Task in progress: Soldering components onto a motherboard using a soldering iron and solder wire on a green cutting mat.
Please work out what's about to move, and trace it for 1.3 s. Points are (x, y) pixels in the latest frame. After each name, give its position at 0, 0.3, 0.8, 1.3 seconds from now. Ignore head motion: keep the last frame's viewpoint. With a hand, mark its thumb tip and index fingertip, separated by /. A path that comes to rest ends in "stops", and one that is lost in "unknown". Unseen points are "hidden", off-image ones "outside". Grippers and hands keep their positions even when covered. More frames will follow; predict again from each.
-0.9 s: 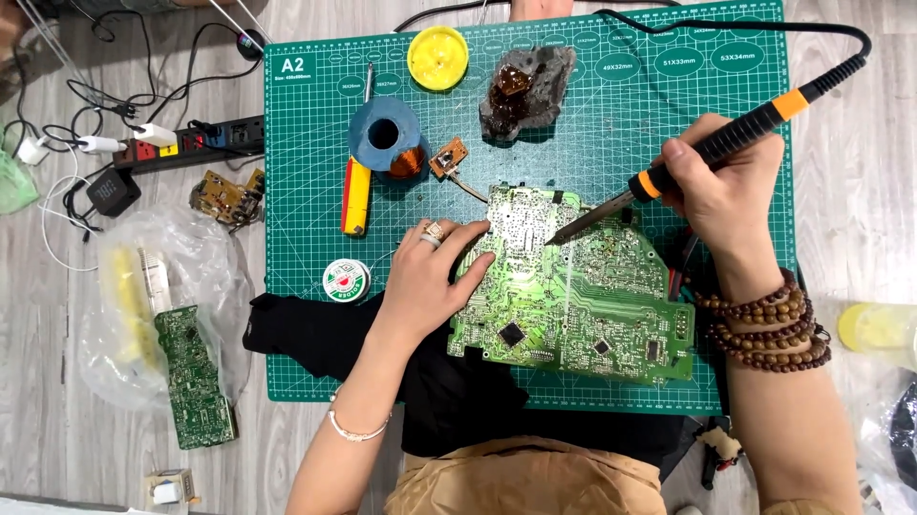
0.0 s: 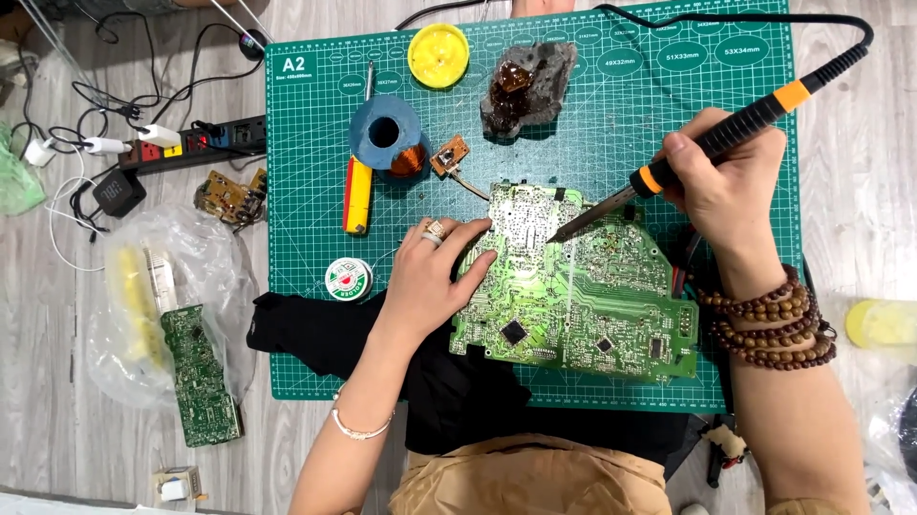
black and orange soldering iron: (711, 145) (711, 142) (737, 133) (721, 137)
left hand: (492, 254)/(489, 222) (492, 251)/(488, 221) (434, 245)/(440, 218) (440, 238)/(440, 226)
right hand: (669, 138)/(673, 157) (669, 136)/(671, 153) (727, 107)/(720, 128) (713, 114)/(704, 134)

